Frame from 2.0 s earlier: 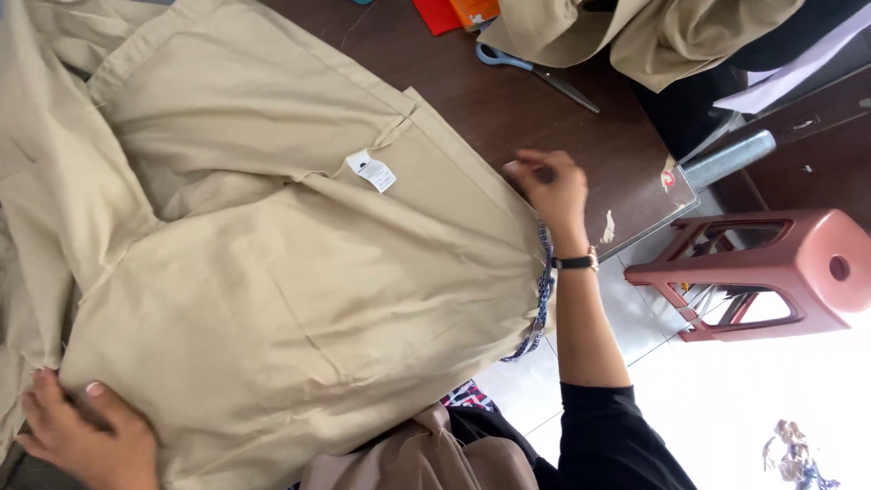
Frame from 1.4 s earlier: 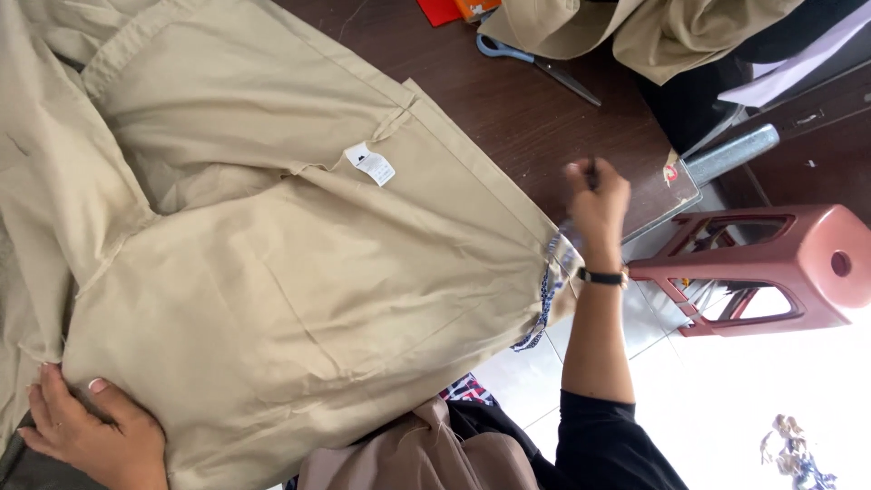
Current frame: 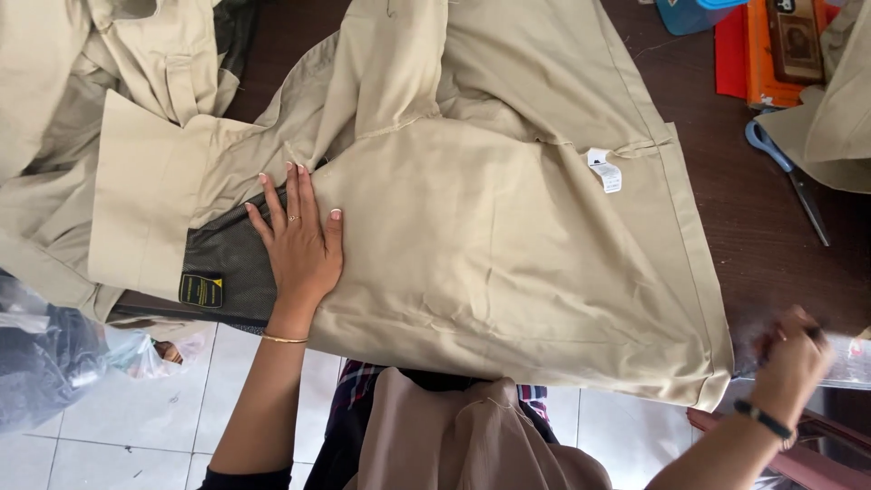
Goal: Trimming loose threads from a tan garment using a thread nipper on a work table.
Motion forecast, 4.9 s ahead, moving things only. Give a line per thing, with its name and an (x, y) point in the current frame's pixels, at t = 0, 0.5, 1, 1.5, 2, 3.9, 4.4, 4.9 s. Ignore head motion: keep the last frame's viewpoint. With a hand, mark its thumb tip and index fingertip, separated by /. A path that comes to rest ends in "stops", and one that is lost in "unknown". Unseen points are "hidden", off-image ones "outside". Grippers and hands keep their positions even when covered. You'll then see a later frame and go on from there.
tan shirt with white care label: (429, 177) (429, 177) (429, 177) (429, 177) (429, 177) (454, 152) (446, 190) (446, 190)
black thread nipper with blue patterned strap: (811, 333) (717, 251) (689, 215) (664, 175) (813, 320) outside (780, 387) (539, 301)
left hand: (335, 210)/(303, 168) (332, 216)/(301, 174) (332, 220)/(324, 210) (325, 221)/(322, 213) (315, 218)/(299, 209) (199, 222)/(230, 188) (312, 276)/(340, 254) (466, 320)/(470, 272)
right hand: (779, 326)/(783, 313) (700, 249)/(709, 227) (667, 207)/(684, 204) (659, 172)/(663, 181) (795, 286)/(792, 285) (833, 312)/(856, 359) (743, 361)/(738, 351) (512, 287)/(515, 289)

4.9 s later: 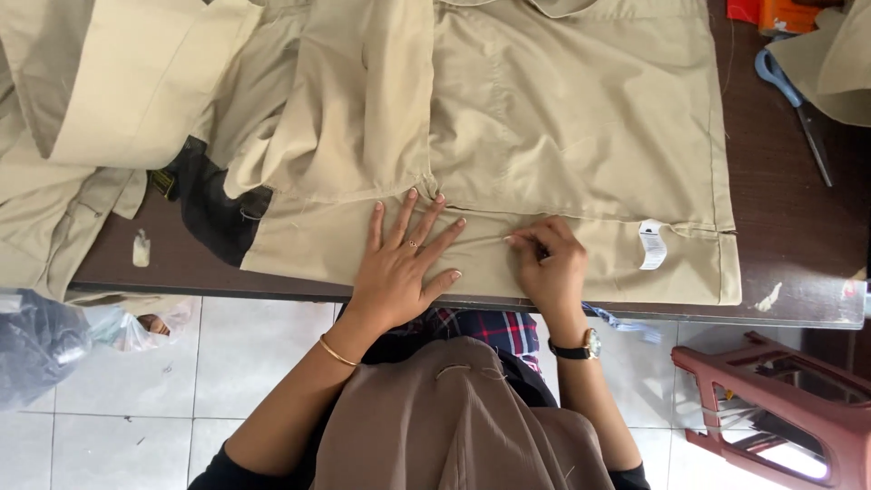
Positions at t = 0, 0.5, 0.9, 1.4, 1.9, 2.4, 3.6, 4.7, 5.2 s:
black thread nipper with blue patterned strap: (539, 250) (551, 261) (538, 247) (545, 252) (583, 255) (710, 362) (547, 299) (557, 233) (571, 239)
left hand: (462, 273)/(464, 222) (463, 273)/(467, 222) (465, 274)/(467, 223) (466, 276)/(468, 223) (464, 279)/(466, 226) (489, 261)/(500, 243) (551, 224)/(553, 225) (548, 217)/(543, 219) (556, 218)/(555, 211)
right hand: (510, 236)/(513, 239) (507, 246)/(529, 228) (518, 231)/(525, 236) (518, 230)/(520, 223) (559, 244)/(564, 245) (681, 332)/(683, 335) (529, 298)/(530, 291) (549, 237)/(560, 236) (561, 242)/(576, 242)

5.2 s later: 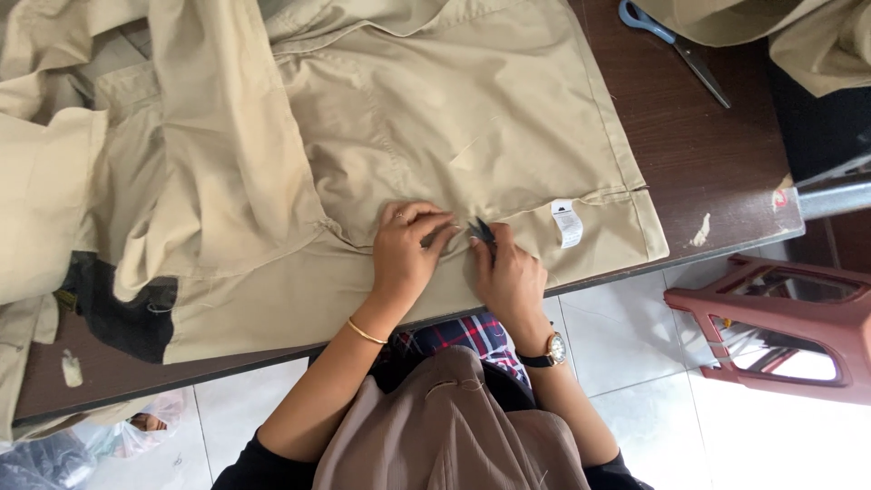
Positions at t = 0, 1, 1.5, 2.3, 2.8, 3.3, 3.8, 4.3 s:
black thread nipper with blue patterned strap: (485, 234) (468, 235) (465, 233) (636, 271) (588, 299) (629, 336) (535, 302) (528, 359)
left hand: (454, 222)/(450, 216) (449, 228)/(444, 232) (448, 229)/(443, 235) (237, 458)/(215, 462) (437, 313)/(449, 290) (530, 399)/(531, 402) (431, 308)/(433, 273) (293, 326)/(295, 316)
right hand: (475, 241)/(491, 236) (459, 242)/(476, 233) (460, 239)/(471, 233) (608, 254)/(604, 247) (573, 283)/(571, 285) (595, 314)/(598, 324) (511, 286)/(515, 287) (498, 366)/(515, 376)

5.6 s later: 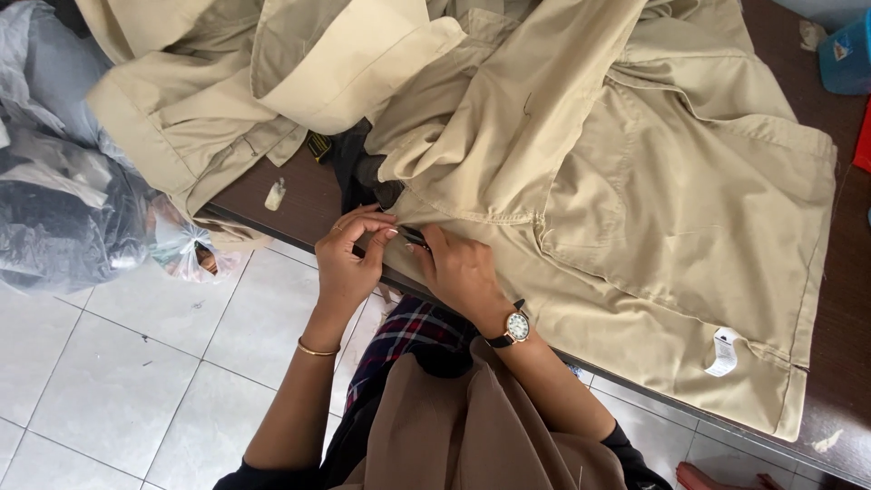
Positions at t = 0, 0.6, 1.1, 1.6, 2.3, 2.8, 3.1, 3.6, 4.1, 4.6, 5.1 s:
tan shirt with white care label: (558, 177) (558, 177) (558, 177) (558, 177) (558, 177) (558, 177) (558, 177) (567, 169) (589, 164) stops
black thread nipper with blue patterned strap: (414, 238) (461, 240) (479, 226) (433, 244) (420, 244) (435, 219) (442, 218) (560, 238) (594, 230) (503, 201) (501, 209)
left hand: (396, 224)/(393, 231) (294, 293)/(286, 320) (423, 215)/(414, 214) (413, 214)/(411, 214) (410, 208)/(411, 209) (414, 217)/(413, 218) (417, 222)/(418, 222) (413, 325)/(413, 303) (449, 203)/(446, 145) (450, 215)/(432, 151) (468, 188)/(467, 182)
right hand: (411, 246)/(427, 243) (444, 240)/(442, 237) (472, 226)/(463, 235) (425, 247)/(435, 239) (416, 246)/(425, 241) (435, 230)/(446, 225) (439, 227)/(452, 230) (528, 227)/(544, 232) (570, 229)/(592, 237) (483, 211)/(493, 174) (482, 213)/(497, 177)

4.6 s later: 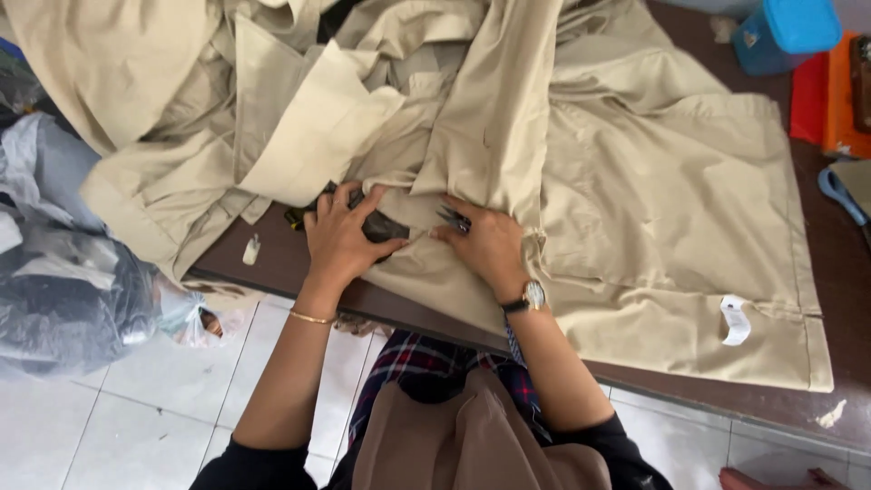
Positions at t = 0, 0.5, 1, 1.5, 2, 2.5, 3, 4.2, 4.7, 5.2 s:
tan shirt with white care label: (533, 170) (539, 173) (539, 174) (539, 174) (542, 181) (542, 181) (542, 181) (541, 191) stops
black thread nipper with blue patterned strap: (456, 220) (458, 228) (457, 230) (432, 225) (399, 218) (492, 307) (557, 263) (570, 266) (565, 267) (555, 261)
left hand: (407, 241)/(383, 186) (422, 214)/(420, 208) (392, 208)/(401, 219) (379, 193)/(383, 196) (385, 205)/(387, 206) (323, 233)/(329, 266) (504, 278)/(502, 251) (493, 283)/(499, 267) (524, 245)/(523, 246) (526, 250)/(524, 248)
right hand: (439, 232)/(443, 198) (441, 235)/(450, 201) (440, 235)/(447, 205) (418, 235)/(430, 217) (401, 227)/(416, 230) (482, 309)/(479, 294) (538, 256)/(547, 247) (546, 256)/(544, 263) (541, 257)/(541, 265) (550, 266)/(560, 263)

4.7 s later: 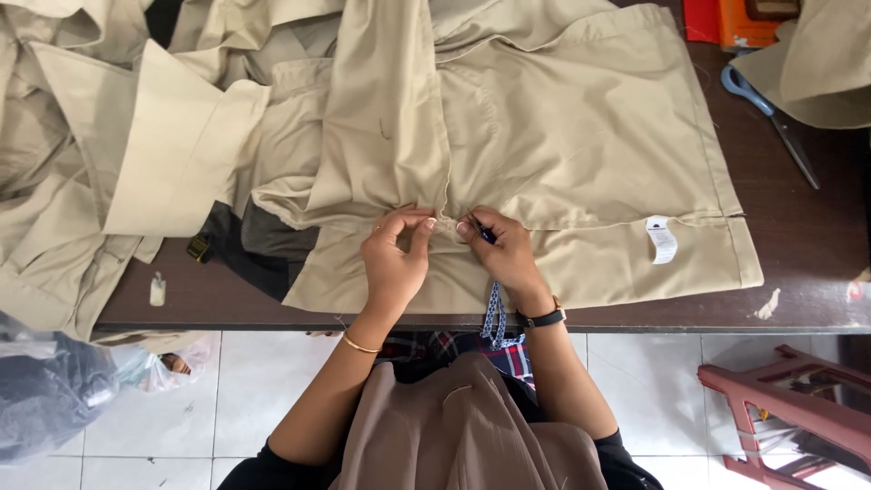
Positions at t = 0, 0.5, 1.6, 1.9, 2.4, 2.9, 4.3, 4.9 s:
black thread nipper with blue patterned strap: (483, 230) (467, 227) (443, 220) (451, 228) (445, 229) hidden (492, 220) (485, 226)
left hand: (432, 219)/(431, 220) (436, 223)/(434, 222) (439, 225)/(434, 229) (429, 222)/(429, 224) (434, 225)/(432, 230) (376, 372)/(379, 369) (456, 230)/(454, 213) (448, 221)/(446, 228)
right hand: (457, 225)/(459, 233) (463, 234)/(472, 228) (456, 221)/(468, 237) (451, 235)/(470, 242) (448, 236)/(464, 245) (621, 345)/(599, 392) (463, 223)/(461, 221) (458, 225)/(457, 222)

